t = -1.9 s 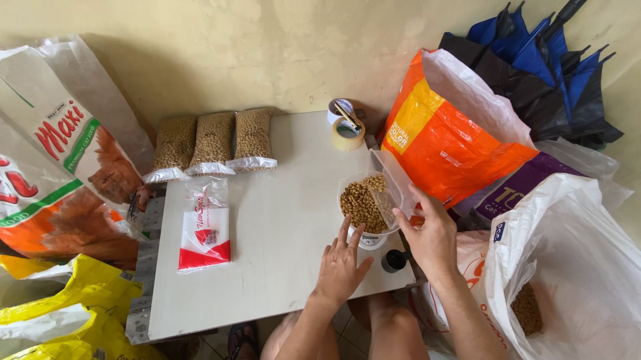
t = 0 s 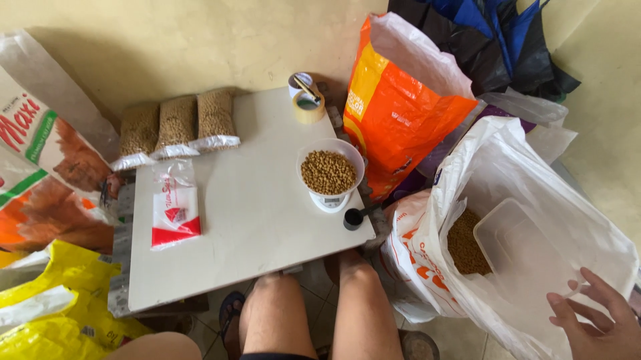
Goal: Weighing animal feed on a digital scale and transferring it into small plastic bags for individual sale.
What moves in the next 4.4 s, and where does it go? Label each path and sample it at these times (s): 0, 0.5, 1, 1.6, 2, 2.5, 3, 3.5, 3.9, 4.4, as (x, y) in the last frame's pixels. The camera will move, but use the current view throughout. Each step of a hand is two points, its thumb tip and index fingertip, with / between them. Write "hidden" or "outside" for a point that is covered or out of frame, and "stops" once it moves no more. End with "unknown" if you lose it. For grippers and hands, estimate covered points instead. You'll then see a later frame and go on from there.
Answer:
clear rectangular plastic container: (526, 255) (513, 249) (505, 239) (484, 218) (473, 215) (492, 231) (529, 247) (407, 151) (360, 138) (390, 138)
left hand: (223, 33)/(216, 18) (210, 63)/(206, 53) (128, 104)/(116, 80) (393, 208)/(400, 198) (438, 264)/(455, 267) (439, 278)/(450, 273) (437, 286)/(450, 259) (341, 215)/(334, 186) (330, 211)/(320, 184) (359, 222)/(358, 196)
right hand: (551, 293)/(582, 270) (535, 282)/(563, 261) (523, 271)/(550, 248) (488, 228)/(487, 214) (478, 232)/(477, 215) (511, 241)/(521, 235) (583, 284)/(584, 272) (435, 172)/(451, 149) (366, 164)/(370, 134) (410, 181)/(426, 144)

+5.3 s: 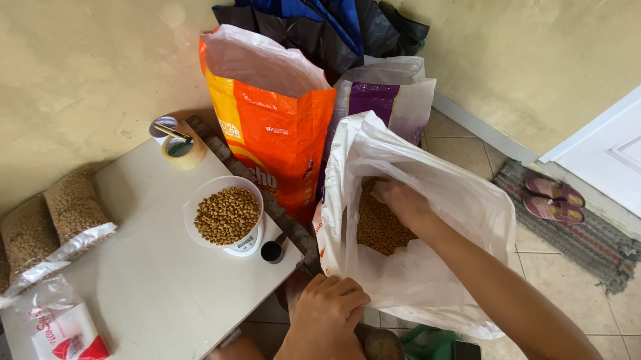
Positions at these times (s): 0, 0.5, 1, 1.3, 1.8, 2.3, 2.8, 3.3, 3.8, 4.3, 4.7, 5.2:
clear rectangular plastic container: (383, 195) (380, 219) (383, 220) (411, 236) (422, 216) (230, 218) (197, 227) (193, 226) (349, 206) (409, 225) (387, 215) (380, 222)
left hand: (353, 301)/(360, 306) (357, 300)/(362, 306) (364, 313)/(369, 302) (363, 321)/(368, 287) (272, 294)/(265, 268) (232, 281)/(216, 256) (227, 278)/(209, 250) (231, 277)/(211, 251) (291, 294)/(287, 266) (370, 308)/(378, 273) (373, 301)/(375, 281) (370, 303)/(376, 279)
right hand: (388, 195)/(387, 203) (383, 221)/(384, 202) (397, 224)/(403, 206) (447, 252)/(457, 237) (498, 241)/(480, 221) (270, 238)/(278, 202) (224, 244)/(213, 210) (223, 253)/(211, 224) (387, 242)/(408, 201) (428, 241)/(432, 205) (390, 216)/(389, 191) (383, 222)/(377, 210)

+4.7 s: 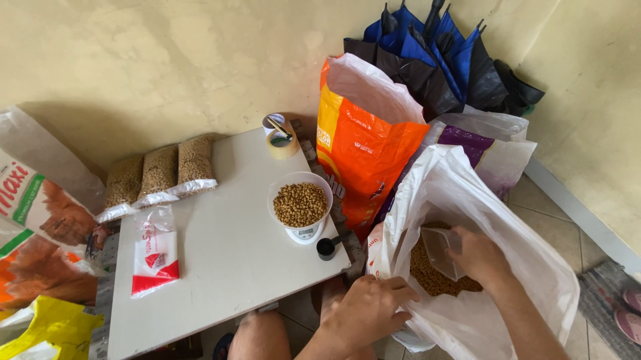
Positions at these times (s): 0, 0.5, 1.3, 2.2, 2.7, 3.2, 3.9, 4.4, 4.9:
clear rectangular plastic container: (444, 251) (434, 257) (459, 266) (305, 192) (302, 193) (295, 189) (286, 191) (459, 217) (447, 249)
left hand: (408, 316)/(415, 299) (405, 314)/(417, 296) (383, 323)/(399, 291) (291, 250)/(285, 227) (285, 248)/(277, 224) (285, 250)/(283, 227) (286, 251)/(282, 228) (366, 293)/(371, 265) (392, 308)/(395, 306)
right hand: (447, 252)/(452, 230) (437, 257)/(434, 245) (493, 290)/(511, 281) (324, 198)/(338, 181) (317, 197)/(329, 180) (311, 198)/(315, 171) (302, 210)/(290, 188) (489, 265)/(520, 230) (452, 260)/(454, 238)

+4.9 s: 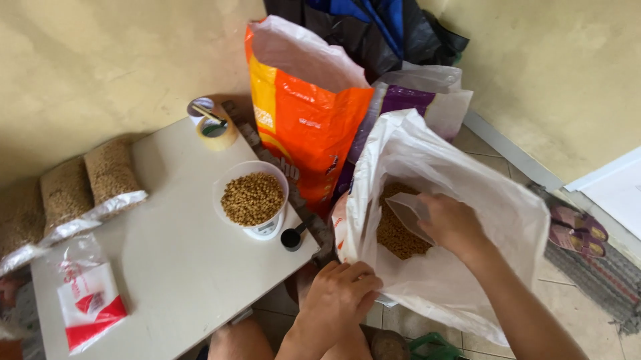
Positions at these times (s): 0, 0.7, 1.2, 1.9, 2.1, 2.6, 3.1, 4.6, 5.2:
clear rectangular plastic container: (413, 215) (403, 219) (438, 230) (317, 183) (273, 184) (263, 193) (233, 186) (399, 207) (410, 225)
left hand: (373, 292)/(376, 290) (381, 301)/(382, 297) (384, 310)/(386, 276) (272, 263)/(261, 235) (259, 258)/(245, 231) (251, 257)/(238, 229) (259, 261)/(249, 235) (365, 283)/(377, 290) (374, 297)/(379, 291)
right hand: (420, 225)/(417, 202) (411, 221)/(418, 211) (483, 257)/(491, 246) (353, 214)/(369, 184) (291, 209)/(308, 179) (273, 210)/(279, 182) (250, 216)/(247, 189) (410, 220)/(409, 206) (431, 231)/(439, 215)

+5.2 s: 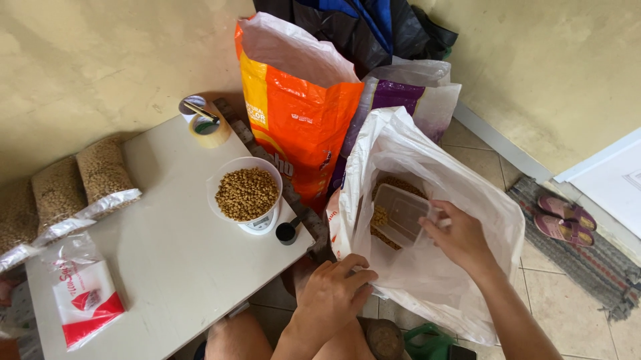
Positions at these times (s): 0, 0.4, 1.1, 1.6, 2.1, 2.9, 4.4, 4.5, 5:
clear rectangular plastic container: (401, 215) (428, 226) (274, 183) (222, 193) (219, 199) (373, 195) (391, 206) (392, 211) (412, 213)
left hand: (366, 285)/(371, 278) (359, 293)/(360, 259) (257, 253)/(237, 224) (246, 255)/(232, 229) (248, 258)/(236, 231) (312, 280)/(304, 254) (382, 274)/(390, 270) (379, 277)/(387, 275) (402, 289)/(402, 289)
right hand: (421, 220)/(428, 205) (478, 242)/(480, 226) (309, 200)/(319, 167) (240, 203)/(239, 173) (243, 212)/(233, 182) (416, 240)/(432, 208) (397, 209)/(398, 196) (397, 211)/(397, 195) (438, 221)/(446, 207)

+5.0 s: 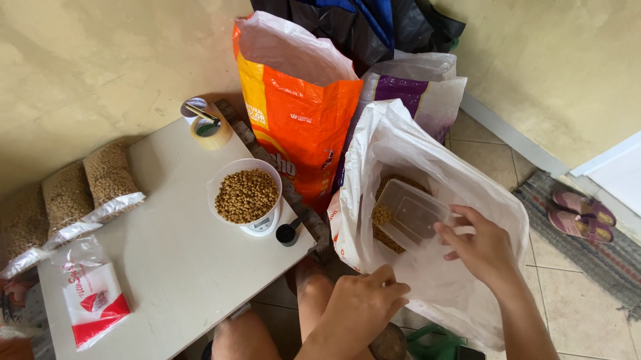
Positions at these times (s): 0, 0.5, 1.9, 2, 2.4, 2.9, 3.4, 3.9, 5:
clear rectangular plastic container: (411, 215) (441, 220) (237, 184) (235, 189) (222, 205) (365, 201) (410, 207) (405, 211) (430, 222)
left hand: (399, 294)/(400, 295) (356, 301)/(350, 272) (241, 253)/(228, 229) (242, 253)/(228, 229) (251, 257)/(241, 231) (332, 287)/(328, 260) (368, 281)/(376, 272) (358, 286)/(366, 289) (379, 317)/(386, 285)
right hand: (437, 224)/(446, 209) (497, 251)/(496, 235) (250, 203)/(254, 175) (250, 211)/(252, 183) (246, 234)/(235, 210) (397, 250)/(422, 215) (427, 226)/(431, 192) (410, 216)/(411, 204) (471, 250)/(483, 233)

